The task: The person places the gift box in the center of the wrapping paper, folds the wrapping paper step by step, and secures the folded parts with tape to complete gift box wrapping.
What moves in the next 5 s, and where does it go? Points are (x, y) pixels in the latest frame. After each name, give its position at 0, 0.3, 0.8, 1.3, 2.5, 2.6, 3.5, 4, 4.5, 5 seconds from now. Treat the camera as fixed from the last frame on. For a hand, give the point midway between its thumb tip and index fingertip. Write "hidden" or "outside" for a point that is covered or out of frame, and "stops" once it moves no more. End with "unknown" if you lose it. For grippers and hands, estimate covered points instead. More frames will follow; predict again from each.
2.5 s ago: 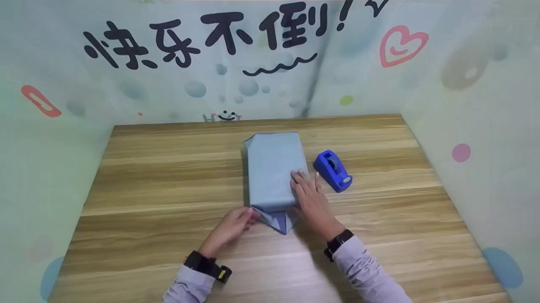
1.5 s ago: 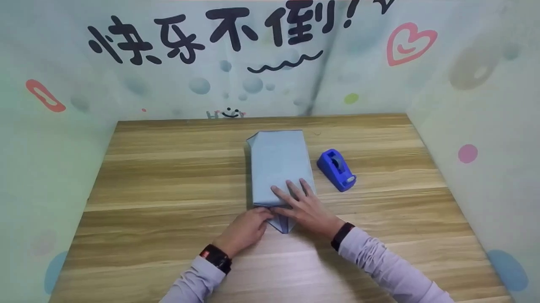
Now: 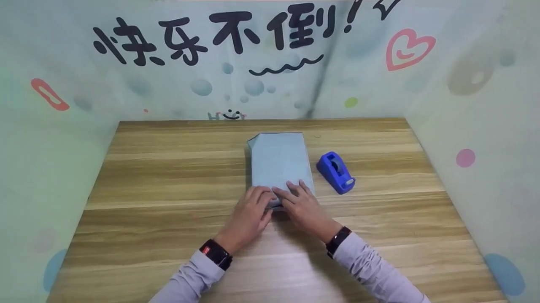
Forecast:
right hand: (281, 198) (282, 203) (287, 197) (312, 178) (343, 173) (343, 173) (352, 167) (353, 172) (354, 176) (352, 180)

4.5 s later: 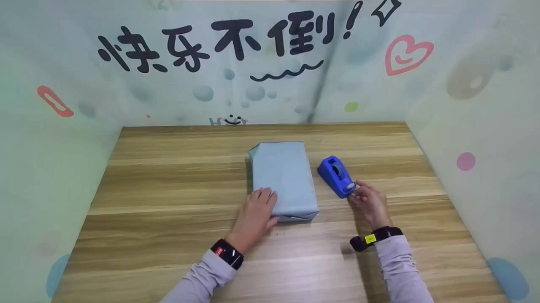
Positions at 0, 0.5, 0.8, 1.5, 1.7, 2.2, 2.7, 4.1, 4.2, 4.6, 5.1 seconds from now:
piece of clear tape: (354, 190) (353, 191) (354, 191) (355, 191) (355, 190) (361, 195) (303, 212) hidden hidden hidden hidden
left hand: (276, 200) (276, 200) (276, 200) (276, 200) (276, 200) (276, 200) (276, 200) (276, 200) (276, 200) (277, 200) (268, 190)
right hand: (355, 180) (353, 184) (350, 186) (355, 185) (356, 183) (359, 186) (302, 202) (288, 204) (288, 204) (289, 202) (311, 185)

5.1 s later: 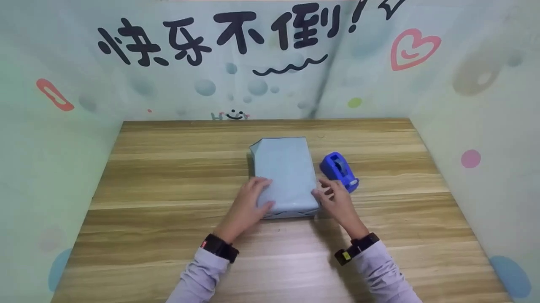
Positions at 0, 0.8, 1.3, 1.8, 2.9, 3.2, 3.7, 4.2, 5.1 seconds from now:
gift box in light blue wrapping paper: (284, 176) (288, 181) (291, 192) (291, 196) (288, 191) stops
left hand: (270, 186) (259, 198) (259, 203) (262, 189) (259, 170) (260, 169) (253, 165) (256, 174) (257, 178)
right hand: (313, 181) (315, 199) (314, 200) (312, 187) (314, 170) (319, 167) stops

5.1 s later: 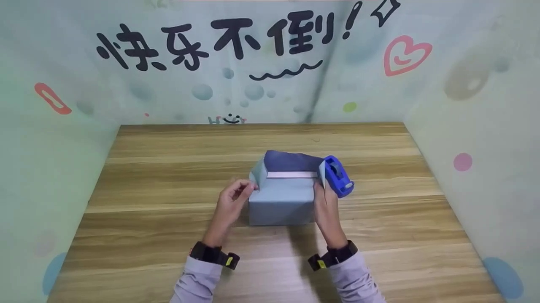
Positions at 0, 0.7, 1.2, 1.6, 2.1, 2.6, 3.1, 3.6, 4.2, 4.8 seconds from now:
left hand: (253, 181) (263, 178) (256, 179) (259, 173) (266, 172) (266, 172) (266, 174) (263, 177) (264, 170) (257, 171)
right hand: (317, 169) (318, 169) (318, 169) (316, 168) (314, 166) (313, 164) (306, 169) (301, 174) stops

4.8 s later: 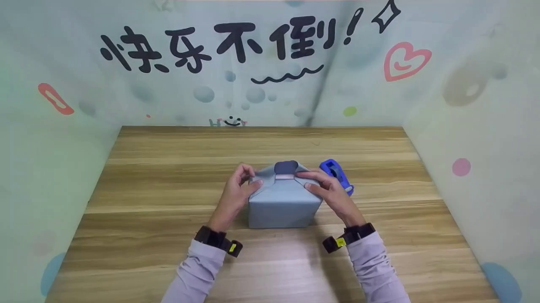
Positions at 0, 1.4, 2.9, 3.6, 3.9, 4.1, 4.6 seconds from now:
left hand: (258, 173) (269, 191) (272, 196) stops
right hand: (300, 174) (303, 182) (352, 178) (343, 180) (342, 180) (342, 180) (347, 172)

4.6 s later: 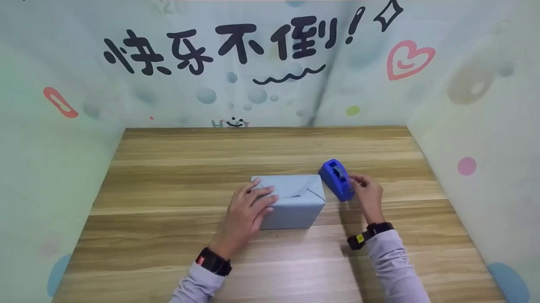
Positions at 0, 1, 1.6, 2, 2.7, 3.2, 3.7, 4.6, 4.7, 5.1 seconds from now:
piece of clear tape: (348, 178) (354, 193) (354, 193) (357, 192) (283, 179) (278, 186) (278, 191) (282, 196) stops
right hand: (350, 172) (356, 185) (354, 186) (359, 183) (280, 169) (277, 180) (276, 184) (285, 178) (285, 179) (282, 192)

